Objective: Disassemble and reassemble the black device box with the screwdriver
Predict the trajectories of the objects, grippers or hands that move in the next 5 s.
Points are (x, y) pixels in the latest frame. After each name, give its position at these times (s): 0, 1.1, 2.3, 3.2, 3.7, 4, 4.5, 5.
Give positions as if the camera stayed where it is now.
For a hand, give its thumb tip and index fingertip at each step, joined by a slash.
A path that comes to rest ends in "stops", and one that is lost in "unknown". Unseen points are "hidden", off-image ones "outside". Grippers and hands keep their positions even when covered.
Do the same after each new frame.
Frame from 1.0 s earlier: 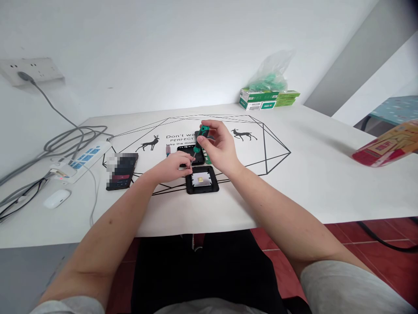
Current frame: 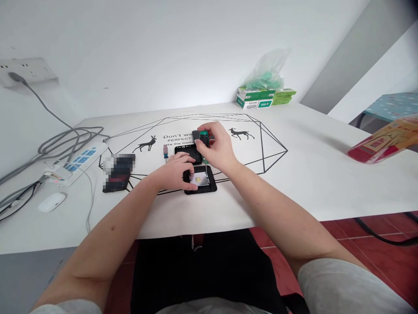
left hand: (196, 189)/(192, 178) (190, 189)/(183, 178) (191, 189)/(183, 177) (193, 189)/(194, 158) stops
right hand: (200, 141)/(197, 133) (196, 145)/(194, 137) (194, 146)/(193, 139) (188, 143)/(196, 140) (195, 140)/(192, 139) (203, 137)/(196, 141) (204, 132)/(196, 134) (204, 131)/(197, 135)

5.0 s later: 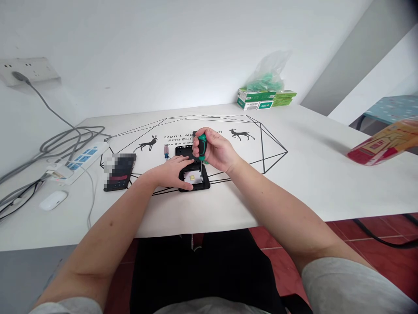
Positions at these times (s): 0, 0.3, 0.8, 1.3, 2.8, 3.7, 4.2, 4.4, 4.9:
green and black screwdriver: (202, 152) (202, 152) (202, 152) (203, 150) (202, 149) (208, 145) (205, 150) stops
right hand: (205, 131)/(198, 136) (202, 134)/(197, 134) (203, 130)/(196, 136) (204, 127)/(199, 131) (204, 127)/(198, 132) (203, 130)/(205, 123) (198, 135)/(197, 128) (198, 136)/(197, 128) (196, 139)/(194, 128)

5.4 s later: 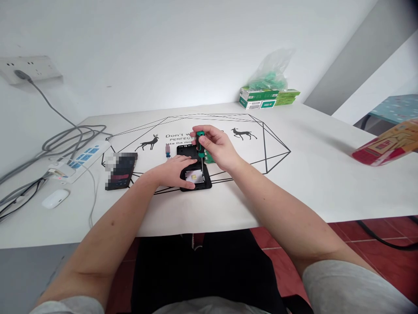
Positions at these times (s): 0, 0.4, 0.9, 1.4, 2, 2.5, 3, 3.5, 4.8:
green and black screwdriver: (201, 149) (201, 150) (201, 146) (202, 140) (214, 136) (239, 153) stops
silver metal plate with yellow pad: (195, 176) (195, 176) (195, 176) (195, 176) (195, 176) (195, 176) (195, 177) (197, 171) (217, 170)
left hand: (195, 188)/(197, 161) (194, 187)/(197, 161) (194, 188)/(196, 161) (191, 167)/(189, 169) (174, 153)/(178, 156) (178, 155)/(180, 152) (191, 182)/(189, 165) (188, 182)/(188, 165) (189, 175)/(187, 164)
right hand: (198, 137)/(193, 131) (192, 145)/(193, 132) (196, 139)/(198, 122) (201, 131)/(205, 120) (214, 126)/(216, 118) (232, 148)/(231, 144) (197, 181)/(194, 173) (201, 177)/(202, 173) (220, 163)/(218, 165)

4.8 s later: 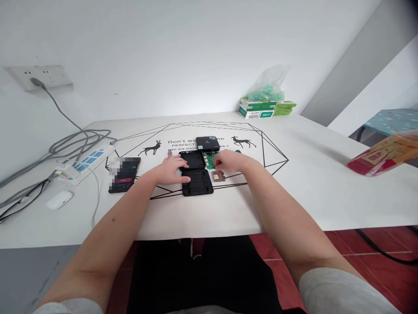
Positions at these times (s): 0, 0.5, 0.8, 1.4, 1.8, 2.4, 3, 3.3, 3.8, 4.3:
silver metal plate with yellow pad: (217, 176) (217, 176) hidden hidden hidden (218, 176) (210, 167) (197, 180) stops
green circuit board: (211, 160) (211, 151) (191, 156) (188, 160) (192, 160) stops
left hand: (190, 180)/(189, 170) (186, 165)/(182, 153) (185, 167)/(182, 150) (186, 167)/(183, 153) (183, 164)/(184, 155) (189, 189)/(188, 170) (188, 186)/(188, 169) (189, 186)/(190, 170) (182, 173)/(186, 165) (177, 169)/(182, 161)
right hand: (221, 169)/(219, 172) (218, 150)/(218, 152) (199, 158)/(197, 161) (192, 164)/(188, 165) (197, 163)/(202, 159) (218, 186)/(220, 175) (216, 176)/(211, 167) (202, 187)/(205, 182) (201, 188)/(204, 183) (200, 189)/(201, 186)

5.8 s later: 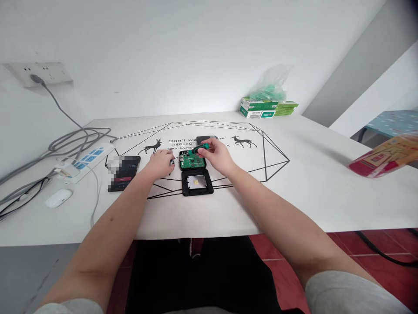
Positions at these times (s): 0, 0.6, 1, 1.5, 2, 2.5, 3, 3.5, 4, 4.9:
green and black screwdriver: (199, 149) (195, 154) (199, 148) (200, 146) (201, 146) (200, 146) (186, 152) (189, 154) stops
left hand: (173, 165)/(175, 161) (173, 165)/(175, 161) (176, 160)/(176, 159) (177, 158)/(176, 158) (176, 157)/(177, 159) (189, 174)/(186, 174) (188, 178)/(189, 181) (186, 177)/(187, 180) (184, 175)/(186, 178) (169, 160)/(171, 162)
right hand: (195, 148)/(201, 145) (192, 155)/(197, 150) (197, 146)/(204, 143) (199, 144)/(205, 141) (200, 143)/(206, 141) (199, 147)/(201, 130) (184, 153)/(176, 138) (180, 155)/(181, 141) (189, 152)/(185, 140) (192, 148)/(187, 140)

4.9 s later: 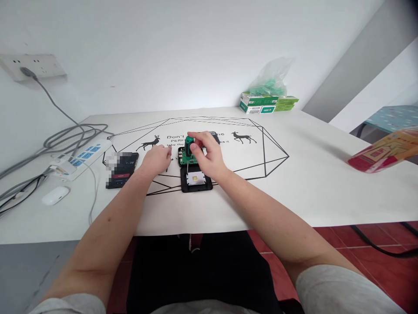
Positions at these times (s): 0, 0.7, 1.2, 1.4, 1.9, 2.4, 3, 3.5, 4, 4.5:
green and black screwdriver: (189, 149) (190, 150) (192, 149) (195, 147) (190, 149) (189, 150) (184, 150) (184, 151) (193, 141) (186, 146)
right hand: (191, 144)/(186, 136) (187, 147)/(187, 139) (198, 141)/(189, 135) (193, 142)/(197, 138) (193, 145)/(186, 138) (185, 144)/(190, 139) (175, 144)/(180, 140) (181, 145)/(181, 140) (189, 139)/(193, 126) (184, 147)/(186, 139)

